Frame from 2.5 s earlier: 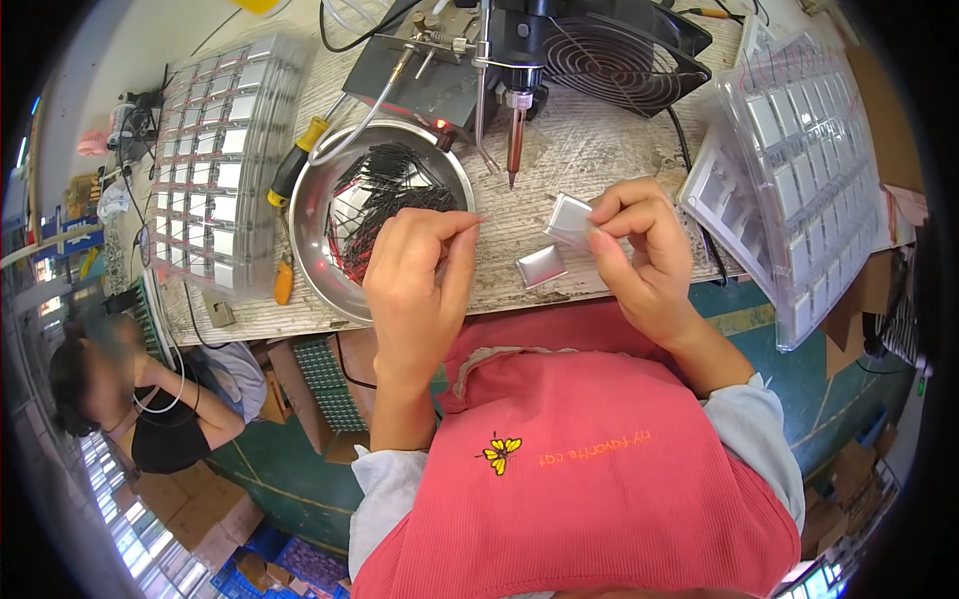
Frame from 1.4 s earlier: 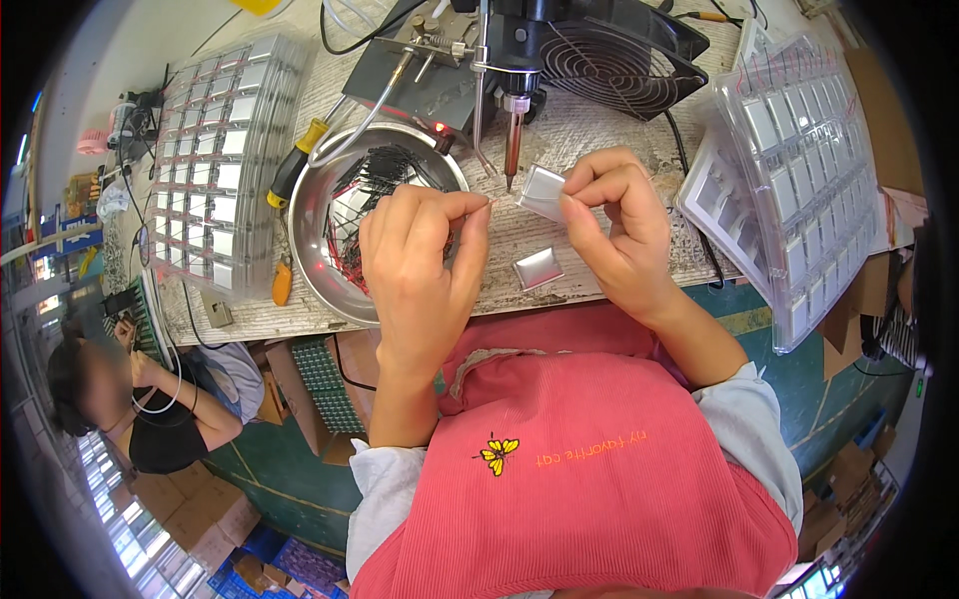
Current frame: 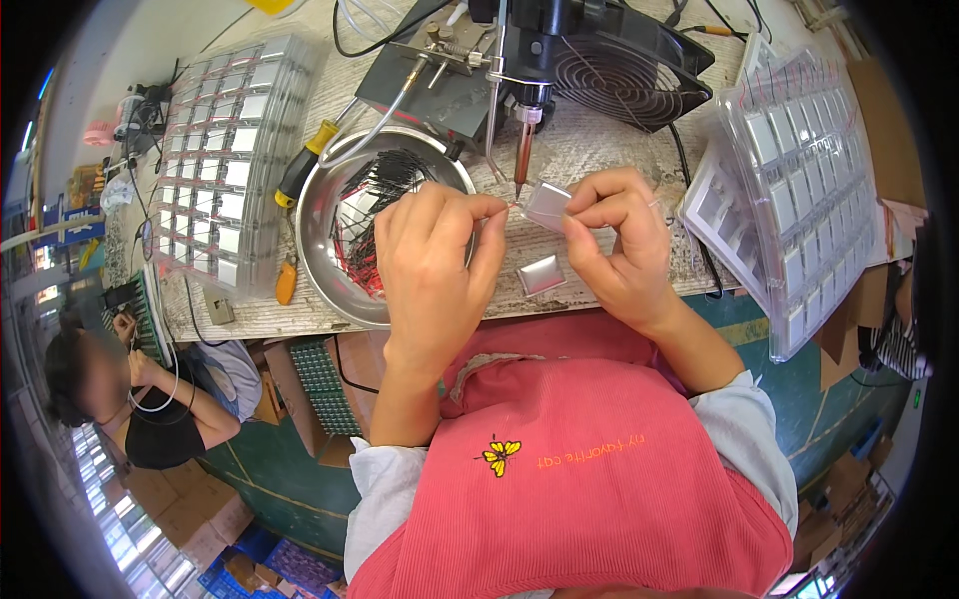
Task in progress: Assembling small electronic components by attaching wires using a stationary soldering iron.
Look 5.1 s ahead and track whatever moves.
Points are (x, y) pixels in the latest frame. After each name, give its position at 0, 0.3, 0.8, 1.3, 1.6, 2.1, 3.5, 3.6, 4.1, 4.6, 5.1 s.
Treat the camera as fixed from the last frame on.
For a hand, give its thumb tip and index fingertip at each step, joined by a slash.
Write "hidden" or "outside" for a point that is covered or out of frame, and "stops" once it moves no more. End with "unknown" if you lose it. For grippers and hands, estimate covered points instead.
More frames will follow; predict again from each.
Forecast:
small silver pouch battery: (548, 205) (565, 205) (587, 211) (575, 223) (579, 220) (564, 225) (549, 218) stops
short red wire: (511, 205) (527, 209) (537, 231) (534, 245) (536, 246) (521, 251) (517, 231) hidden hidden hidden hidden
short black wire: hidden hidden hidden hidden hidden (425, 211) (493, 220) stops
left hand: (495, 223)/(493, 214) (513, 228)/(506, 215) (513, 247)/(504, 242) (399, 233)/(389, 220) (405, 230)/(397, 229) (411, 223)/(409, 212) (502, 226)/(497, 218) (497, 222)/(494, 217) stops
right hand: (566, 226)/(582, 218) (584, 224)/(597, 223) (601, 222)/(615, 224) (586, 228)/(602, 226) (592, 228)/(608, 223) (576, 232)/(594, 223) (564, 220)/(585, 216) (562, 220)/(583, 216) (561, 217)/(583, 217) (556, 226)/(579, 222) (557, 227)/(573, 222)

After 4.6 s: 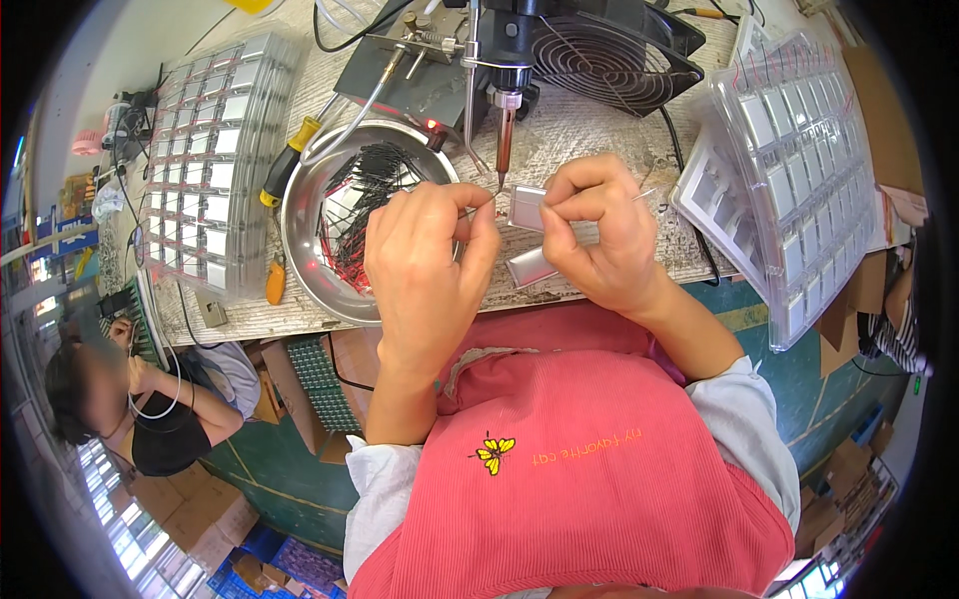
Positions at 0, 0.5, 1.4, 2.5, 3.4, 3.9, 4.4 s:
small silver pouch battery: (527, 207) (527, 206) (529, 211) (566, 237) (840, 139) hidden hidden
left hand: (479, 210)/(475, 204) (478, 211)/(474, 205) (480, 215)/(476, 209) (421, 220)/(418, 219) (403, 222)/(384, 196) (390, 228)/(374, 205) (365, 229)/(358, 220)
right hand: (540, 215)/(563, 210) (541, 216)/(557, 211) (542, 219)/(558, 214) (585, 259)/(606, 256) (849, 140)/(848, 142) (829, 136)/(836, 147) (843, 169)/(847, 172)

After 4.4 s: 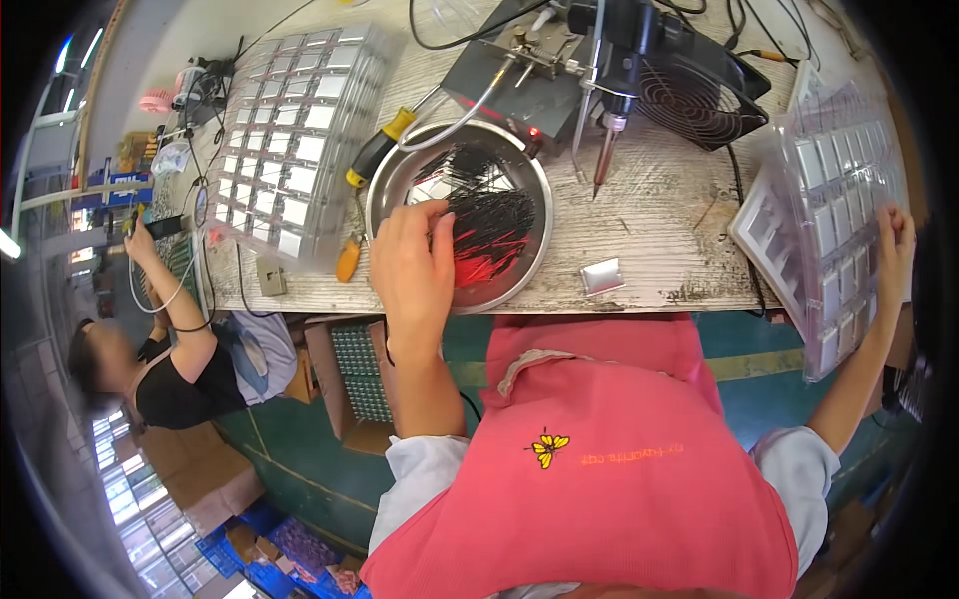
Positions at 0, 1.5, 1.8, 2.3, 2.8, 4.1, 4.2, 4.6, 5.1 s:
small silver pouch battery: hidden (648, 228) (646, 231) (633, 221) (612, 200) (613, 199) (613, 198) (611, 203) (612, 206)
short red wire: hidden hidden (484, 217) (519, 213) (546, 206) (574, 203) stops
left hand: (446, 222)/(440, 213) (450, 229)/(446, 221) (472, 224)/(469, 219) (504, 223)/(502, 215) (532, 218)/(528, 210) (558, 215)/(555, 206) (559, 217)/(554, 204) (561, 220)/(557, 209) (561, 224)/(557, 212)
right hand: (883, 215)/(887, 218) (646, 262)/(663, 256) (651, 252)/(667, 247) (637, 238)/(655, 233) (616, 218)/(637, 214) (609, 220)/(632, 223) (608, 218)/(633, 224) (606, 225)/(633, 230) (607, 228)/(631, 231)

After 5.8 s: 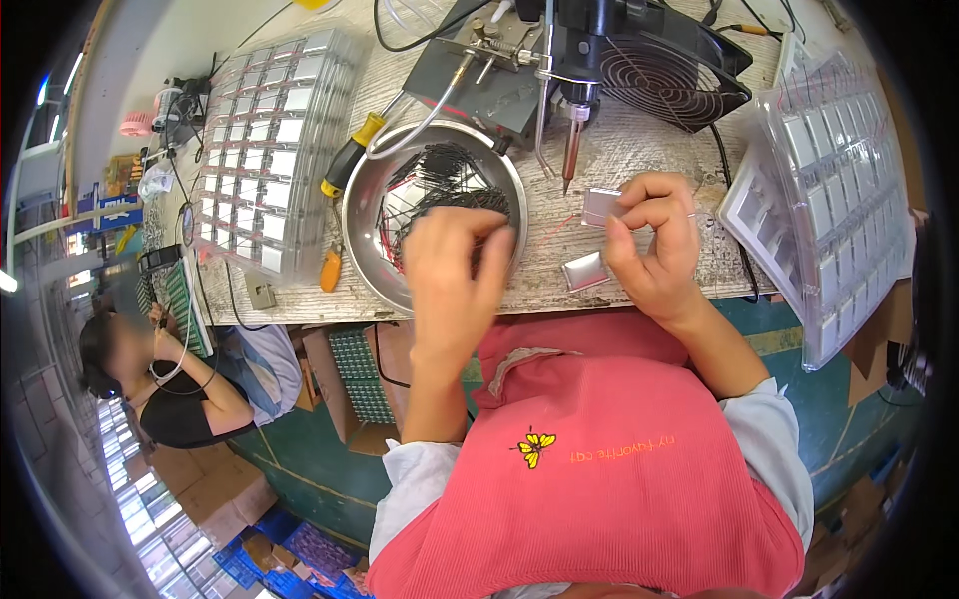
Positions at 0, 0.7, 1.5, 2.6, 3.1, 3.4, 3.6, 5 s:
small silver pouch battery: (602, 207) (601, 216) (590, 211) (585, 203) (587, 206) (589, 209) (589, 210) (879, 164)
short red wire: (557, 225) (559, 244) (553, 242) (555, 227) (558, 229) (561, 233) (560, 232) hidden
short black wire: hidden (429, 209) (527, 208) (547, 198) (552, 197) (555, 201) (554, 200) hidden
left hand: (503, 238)/(492, 225) (425, 224)/(423, 217) (513, 222)/(510, 210) (537, 214)/(533, 207) (543, 214)/(536, 206) (545, 217)/(539, 213) (545, 217)/(539, 213) (456, 225)/(439, 211)
right hand: (606, 224)/(626, 218) (600, 224)/(622, 217) (590, 215)/(610, 212) (580, 211)/(603, 211) (578, 215)/(606, 219) (581, 220)/(607, 221) (580, 221)/(606, 222) (882, 180)/(885, 187)

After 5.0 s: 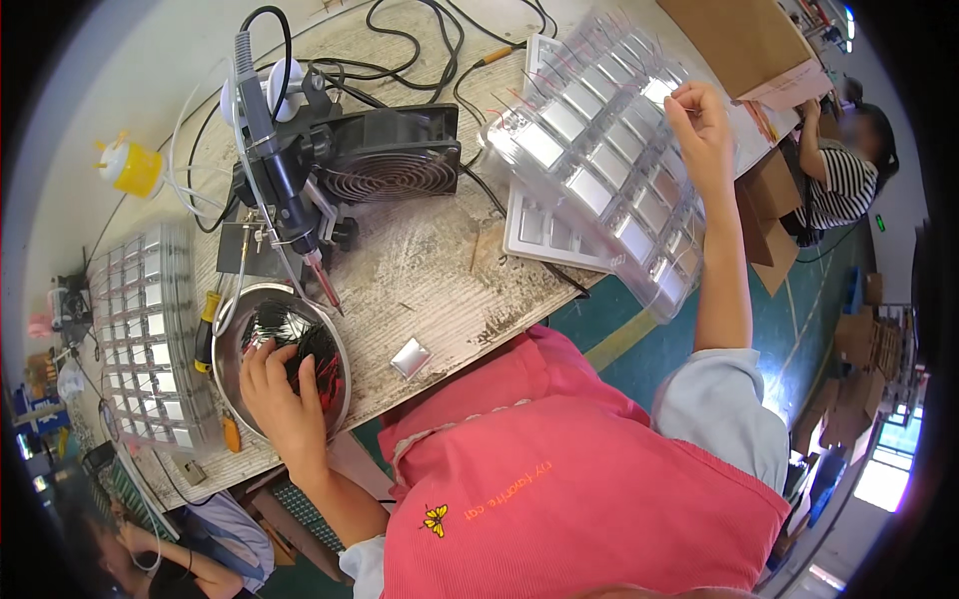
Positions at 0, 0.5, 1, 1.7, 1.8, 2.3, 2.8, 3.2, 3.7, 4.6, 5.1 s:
small silver pouch battery: hidden hidden hidden (684, 128) (677, 168) (446, 301) (428, 306) (431, 296) (406, 301) (378, 301) (370, 300)
short red wire: hidden hidden hidden hidden hidden hidden (287, 382) (293, 376) (337, 336) (354, 318) (349, 317)
left hand: (303, 361)/(287, 354) (304, 367)/(285, 357) (308, 362)/(289, 352) (307, 393)/(298, 386) (308, 394)/(300, 388) (299, 388)/(296, 386) (284, 386)/(276, 368) (288, 385)/(285, 377) (334, 355)/(325, 348) (346, 337)/(341, 329) (341, 335)/(335, 331)
right hand: (668, 106)/(676, 109) (657, 106)/(660, 106) (658, 107)/(663, 103) (689, 138)/(694, 139) (678, 177)/(704, 186) (464, 326)/(482, 299) (448, 318)/(457, 315) (447, 315)/(455, 308) (419, 320)/(425, 309) (393, 313)/(400, 305) (384, 312)/(392, 303)

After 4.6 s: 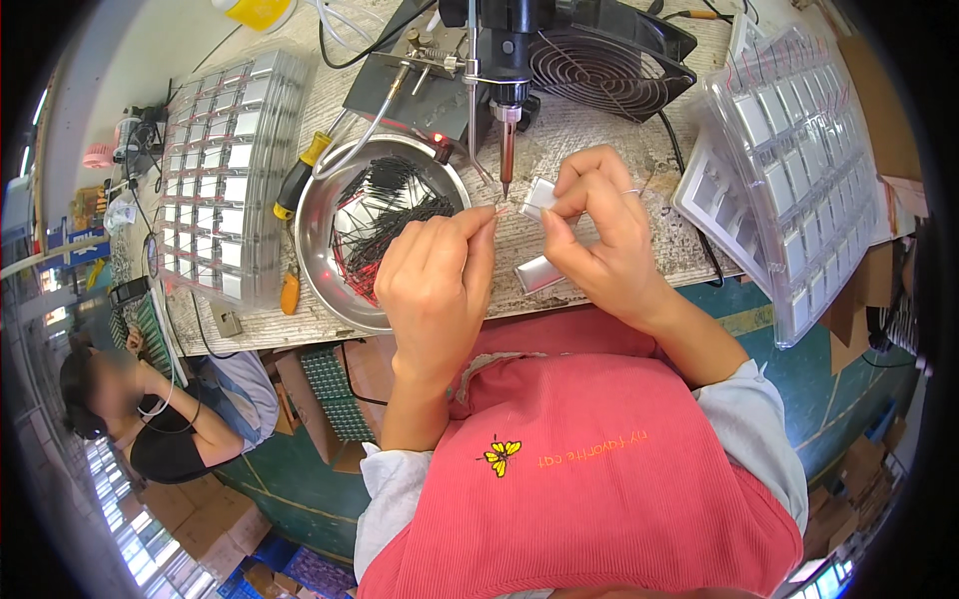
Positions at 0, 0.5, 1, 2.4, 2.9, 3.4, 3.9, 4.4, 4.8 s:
short red wire: (502, 207) (498, 203) (498, 203) (511, 216) (513, 240) (499, 236) (496, 233) (500, 228) (504, 229)
short black wire: hidden hidden hidden hidden (452, 221) (479, 211) (487, 204) (495, 203) (500, 206)
left hand: (483, 224)/(483, 213) (479, 220)/(477, 213) (481, 218)/(480, 210) (494, 240)/(491, 232) (444, 237)/(442, 210) (466, 230)/(463, 217) (472, 227)/(469, 213) (479, 222)/(477, 211) (481, 226)/(479, 218)
right hand: (551, 218)/(566, 211) (542, 212)/(562, 205) (541, 218)/(561, 216) (553, 220)/(567, 211) (549, 221)/(563, 211) (537, 215)/(551, 205) (533, 216)/(547, 205) (531, 222)/(548, 217) (534, 222)/(548, 220)

